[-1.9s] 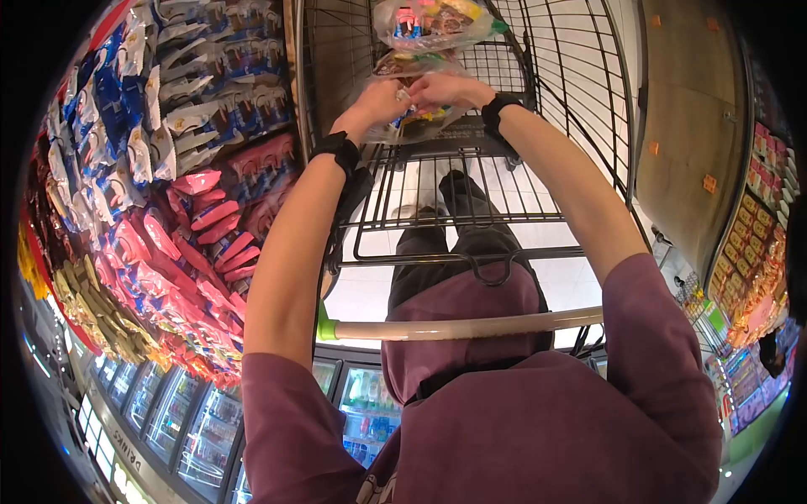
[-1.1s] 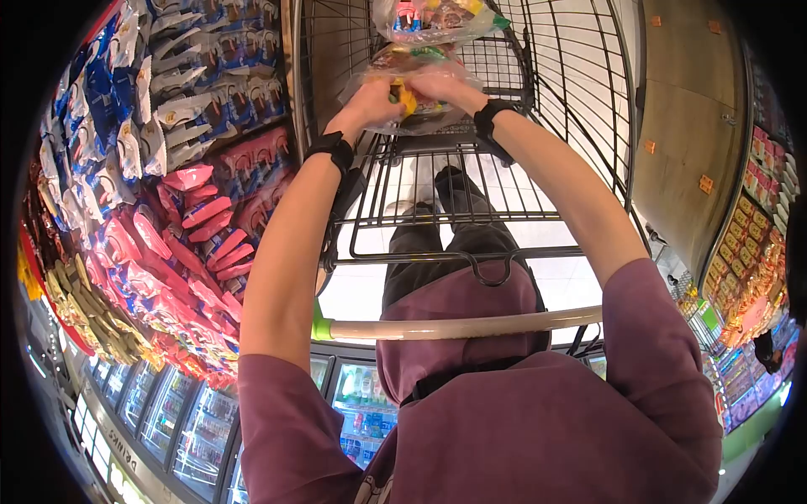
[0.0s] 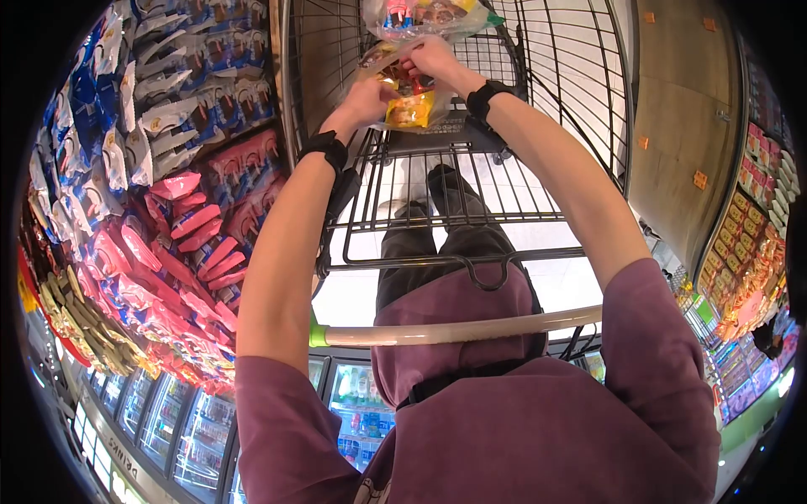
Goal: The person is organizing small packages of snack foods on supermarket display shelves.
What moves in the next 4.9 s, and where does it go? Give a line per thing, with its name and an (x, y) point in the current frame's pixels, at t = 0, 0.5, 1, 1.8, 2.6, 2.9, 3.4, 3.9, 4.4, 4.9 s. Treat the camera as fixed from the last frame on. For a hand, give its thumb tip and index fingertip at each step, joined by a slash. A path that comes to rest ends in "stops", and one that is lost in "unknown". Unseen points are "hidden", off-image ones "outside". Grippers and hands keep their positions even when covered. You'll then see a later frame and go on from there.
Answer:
blue, pink and green Oreo packet: hidden hidden hidden hidden (374, 121) (324, 234) (267, 425) (254, 459) (245, 465) (233, 465)
left hand: (383, 104)/(394, 94) (362, 74)/(358, 55) (364, 72)/(357, 53) (362, 76)/(363, 74) (391, 124)/(383, 113) (313, 254)/(308, 225) (277, 432)/(256, 414) (259, 457)/(252, 446) (256, 468)/(246, 458) (244, 468)/(232, 458)
right hand: (405, 52)/(399, 56) (390, 78)/(389, 85) (424, 80)/(423, 73) (370, 82)/(375, 83) (357, 95)/(358, 75) (308, 224)/(292, 161) (286, 441)/(257, 414) (262, 473)/(244, 460) (255, 473)/(237, 463) (240, 473)/(224, 461)

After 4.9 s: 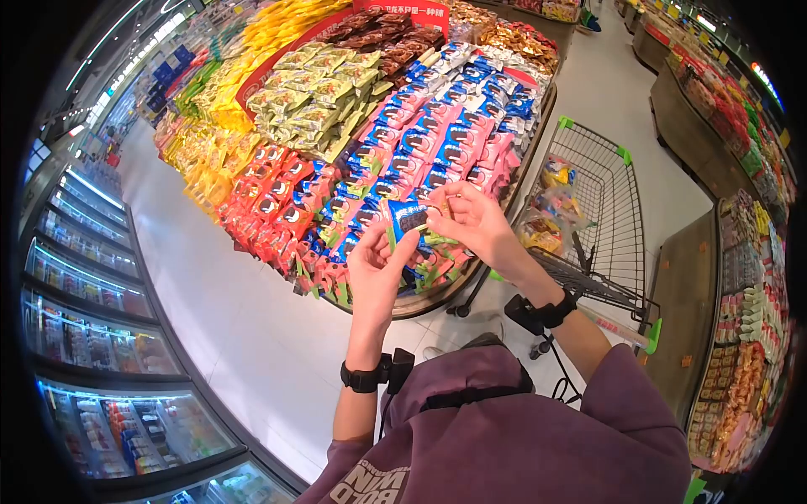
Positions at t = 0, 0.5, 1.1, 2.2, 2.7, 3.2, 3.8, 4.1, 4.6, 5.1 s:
blue, pink and green Oreo packet: (417, 218) (406, 224) (392, 234) (385, 246) (397, 253) (402, 249) (394, 257) (398, 256) (394, 257) (418, 250)
left hand: (414, 236)/(409, 223) (401, 239)/(399, 231) (390, 255)/(381, 235) (386, 255)/(376, 239) (361, 246)/(362, 250) (371, 254)/(381, 268) (356, 249)/(370, 268) (363, 250)/(376, 258) (390, 259)/(386, 256) (397, 246)/(399, 243)
right hand: (431, 220)/(436, 200) (421, 228)/(422, 205) (421, 219)/(406, 208) (408, 251)/(409, 232) (419, 225)/(421, 231) (429, 224)/(430, 230) (427, 251)/(425, 224) (405, 275)/(402, 240) (414, 246)/(416, 266) (443, 230)/(447, 249)

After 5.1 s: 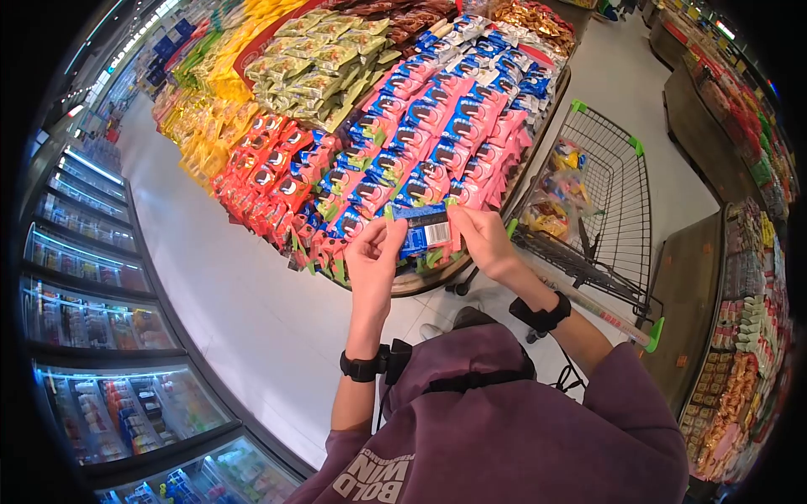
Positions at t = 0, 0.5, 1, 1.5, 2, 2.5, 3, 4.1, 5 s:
blue, pink and green Oreo packet: (421, 229) (439, 197) (446, 211) (459, 216) (385, 206) (332, 220) (315, 233) stops
left hand: (399, 225)/(401, 221) (436, 205)/(428, 186) (439, 229)/(441, 209) (460, 231)/(459, 213) (360, 214)/(355, 198) (327, 230)/(321, 211) (308, 237)/(308, 224) (291, 221)/(291, 219) (291, 222)/(296, 223)
right hand: (449, 209)/(453, 230) (452, 205)/(449, 193) (473, 208)/(469, 191) (483, 197)/(479, 206) (409, 202)/(412, 198) (352, 215)/(358, 205) (332, 227)/(341, 211) (335, 210)/(341, 209) (311, 243)/(308, 213)

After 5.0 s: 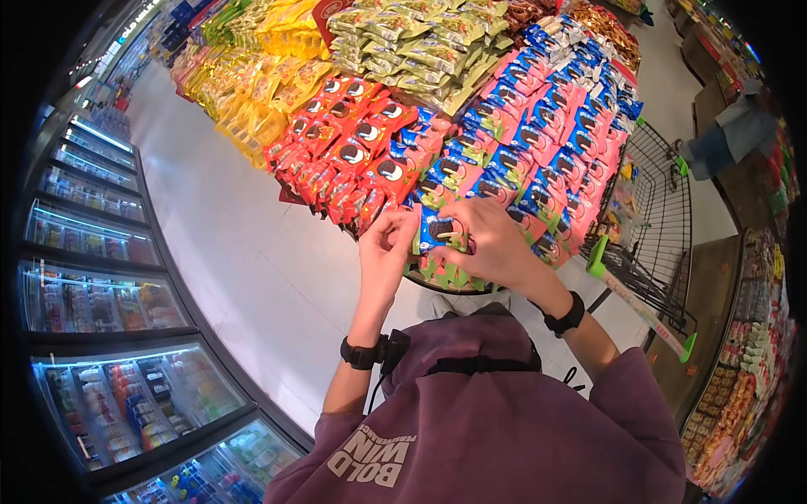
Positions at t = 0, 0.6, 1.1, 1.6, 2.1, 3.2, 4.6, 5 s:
blue, pink and green Oreo packet: (443, 231) (437, 195) (428, 194) (434, 193) (438, 190) (438, 183) stops
left hand: (414, 220)/(416, 221) (416, 221)/(420, 212) (422, 226)/(425, 214) (444, 230)/(443, 213) (450, 227)/(451, 206) (457, 233)/(447, 201) (493, 228)/(467, 185) (492, 229)/(466, 187)
right hand: (443, 250)/(448, 214) (437, 206)/(445, 183) (437, 210)/(443, 188) (447, 211)/(450, 187) (467, 212)/(461, 197) (469, 203)/(450, 180) (446, 149)/(440, 146) (448, 150)/(442, 143)

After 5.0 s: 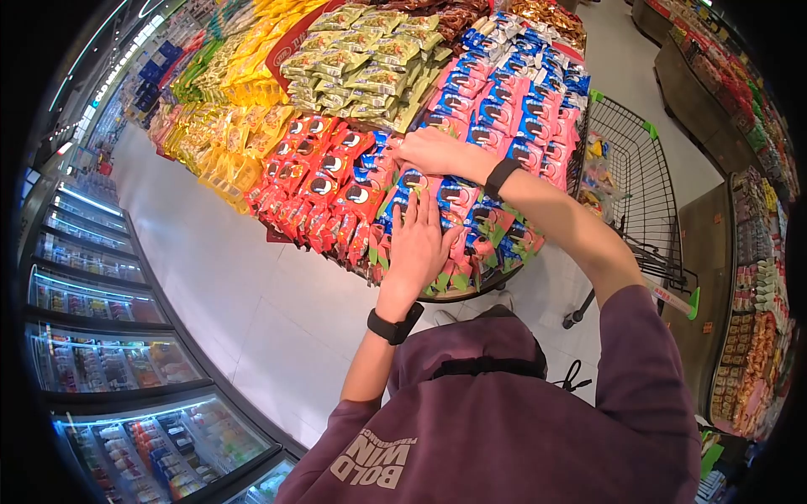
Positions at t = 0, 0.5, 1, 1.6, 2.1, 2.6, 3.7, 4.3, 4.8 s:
right hand: (406, 165)/(400, 160) (406, 160)/(392, 154) (409, 164)/(406, 162) (425, 171)/(410, 172) (428, 149)/(420, 148) (430, 160)/(419, 151) (429, 165)/(422, 154) (434, 169)/(413, 154) (441, 162)/(410, 156)

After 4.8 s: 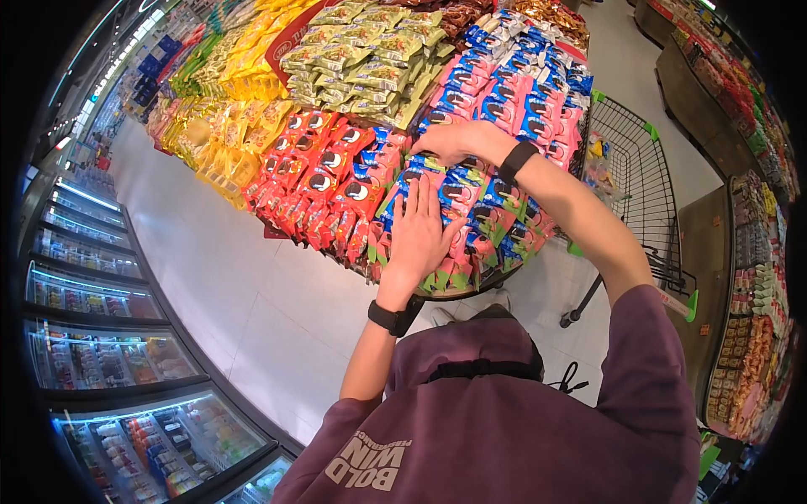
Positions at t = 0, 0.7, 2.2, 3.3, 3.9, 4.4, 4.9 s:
blue, pink and green Oreo packet: (427, 163) (427, 163) (434, 144) (424, 144) (415, 176) (417, 184) (426, 179)
right hand: (442, 160)/(410, 152) (443, 172)/(413, 154) (444, 155)/(443, 147) (421, 135)/(433, 133) (433, 170)/(433, 173) (432, 193)/(432, 191) (439, 169)/(441, 168)

